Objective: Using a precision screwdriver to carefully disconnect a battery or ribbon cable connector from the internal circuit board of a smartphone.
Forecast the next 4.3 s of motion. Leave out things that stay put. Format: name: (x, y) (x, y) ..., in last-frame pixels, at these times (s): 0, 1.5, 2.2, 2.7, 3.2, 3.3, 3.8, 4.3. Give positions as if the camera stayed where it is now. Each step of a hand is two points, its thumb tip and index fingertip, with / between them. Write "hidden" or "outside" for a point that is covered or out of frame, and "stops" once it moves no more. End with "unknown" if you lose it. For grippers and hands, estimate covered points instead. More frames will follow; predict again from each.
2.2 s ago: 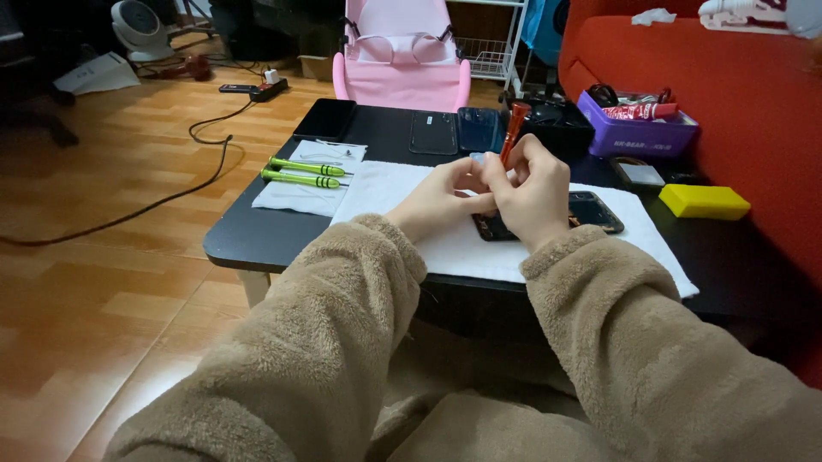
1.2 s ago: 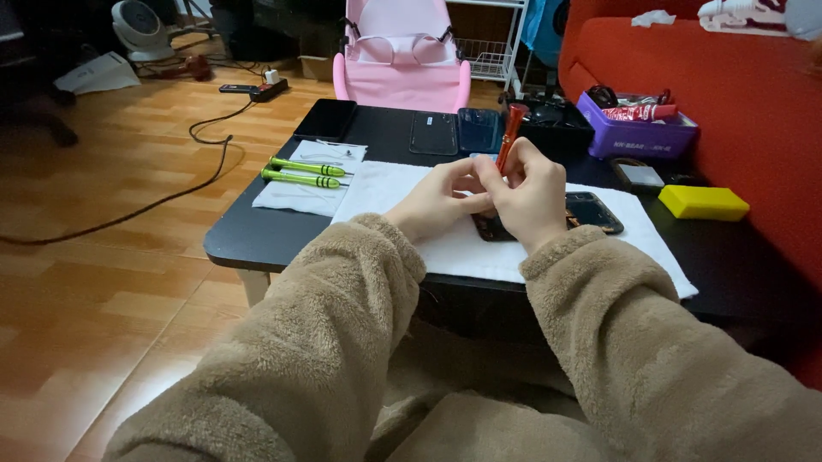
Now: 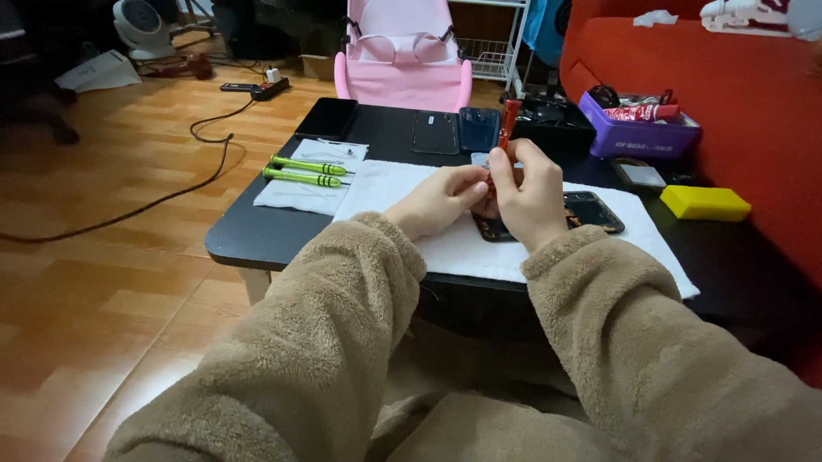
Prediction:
red precision screwdriver: (501, 153) (522, 161) (518, 160) (512, 156) (502, 155) (504, 154) (627, 163) (622, 167)
left hand: (493, 187)/(501, 189) (461, 189)/(485, 177) (479, 199)/(488, 185) (484, 205)/(495, 190) (487, 204)/(495, 194) (486, 203)/(495, 196) (467, 180)/(480, 170) (478, 169)/(481, 176)
right hand: (496, 147)/(492, 160) (497, 148)/(509, 178) (503, 142)/(505, 167) (501, 143)/(498, 172) (473, 176)/(497, 195) (470, 173)/(502, 197) (604, 152)/(600, 179) (603, 148)/(595, 180)

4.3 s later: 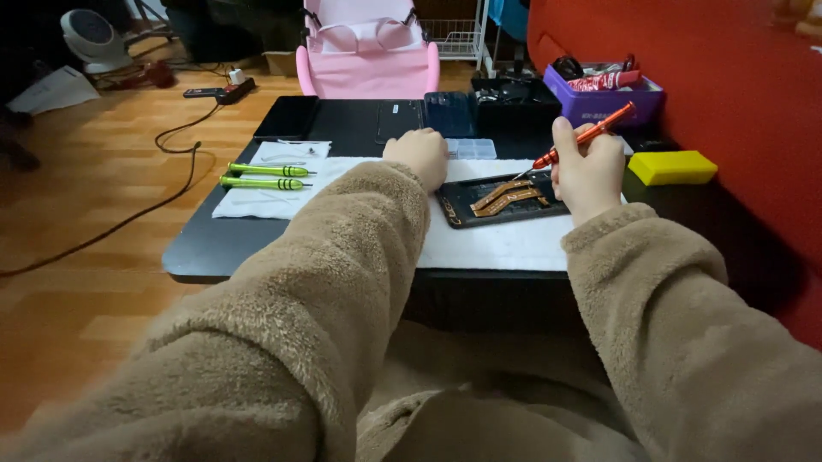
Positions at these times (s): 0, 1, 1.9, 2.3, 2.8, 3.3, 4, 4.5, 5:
red precision screwdriver: (578, 139) (573, 139) (564, 143) (562, 143) stops
left hand: (440, 154)/(445, 160) (442, 152)/(448, 150) (440, 154)/(443, 146) (439, 155)/(441, 145) stops
right hand: (558, 120)/(554, 154) (550, 122)/(546, 152) (542, 128)/(538, 156) (538, 130)/(536, 157) (538, 128)/(536, 156) (537, 129)/(534, 156) stops

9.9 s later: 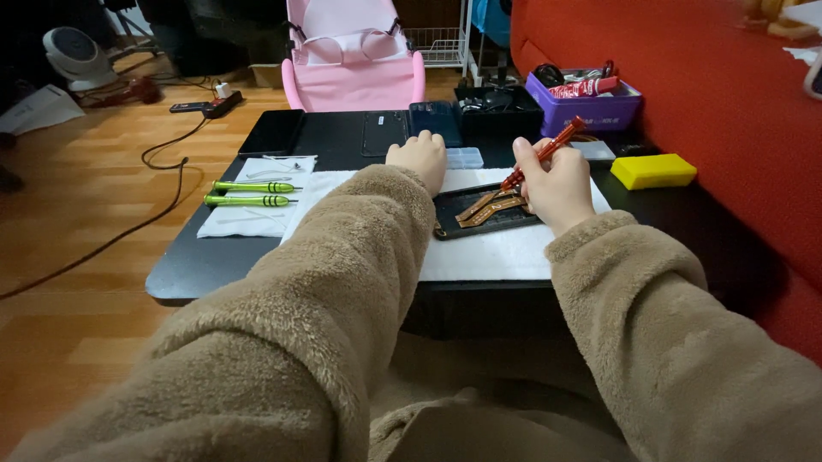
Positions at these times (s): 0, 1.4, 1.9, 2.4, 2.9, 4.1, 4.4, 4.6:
red precision screwdriver: (541, 157) (541, 156) (542, 154) (529, 143) (511, 147) (451, 152) (444, 160) (445, 162)
left hand: (432, 156)/(435, 155) (434, 167)/(431, 159) (417, 127)/(418, 125) (447, 172)/(445, 167) (450, 182)/(454, 175) (419, 185)/(439, 191) (413, 176)/(438, 198) (422, 187)/(439, 199)
right hand: (519, 142)/(514, 170) (519, 142)/(516, 171) (523, 138)/(518, 168) (499, 131)/(505, 147) (498, 134)/(487, 155) (432, 165)/(441, 174) (426, 175)/(436, 184) (424, 178)/(442, 190)

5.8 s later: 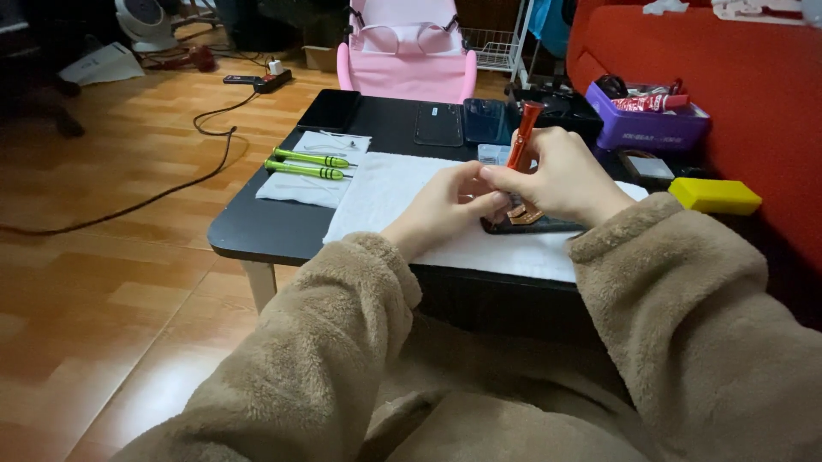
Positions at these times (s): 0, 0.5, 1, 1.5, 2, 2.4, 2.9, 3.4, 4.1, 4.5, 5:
left hand: (515, 197)/(511, 191) (502, 192)/(517, 190) (507, 202)/(512, 194) (506, 209)/(518, 196) (512, 201)/(516, 198) (526, 212)/(520, 197) (505, 197)/(512, 198) (522, 208)/(517, 198) (516, 210)/(499, 196) (510, 205)/(511, 202) (520, 213)/(510, 196)
right hand: (486, 172)/(510, 176) (487, 171)/(490, 174) (478, 175)/(505, 184) (485, 164)/(497, 166) (478, 164)/(495, 165) (491, 162)/(506, 167) (491, 170)/(481, 169) (475, 183)/(503, 188) (488, 184)/(522, 187) (479, 163)/(514, 186) (489, 173)/(516, 178)

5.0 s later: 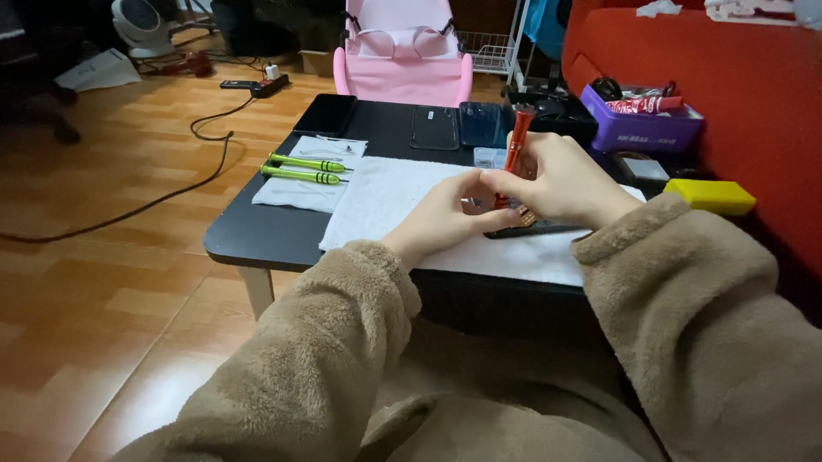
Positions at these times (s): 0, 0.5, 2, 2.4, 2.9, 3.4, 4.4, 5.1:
red precision screwdriver: (510, 162) (514, 161) (579, 153) (581, 155) (579, 158) (582, 165) (605, 156) (640, 155)
left hand: (517, 216)/(507, 199) (513, 200)/(514, 206) (542, 219)/(564, 207) (432, 259)/(454, 248) (403, 278)/(427, 266) (487, 309)/(520, 286) (502, 182)/(487, 180) (472, 180)/(485, 177)
right hand: (485, 176)/(513, 181) (501, 181)/(498, 190) (558, 150)/(560, 165) (559, 152)/(560, 168) (560, 156)/(561, 174) (563, 167)/(564, 184) (585, 148)/(580, 169) (614, 152)/(604, 159)

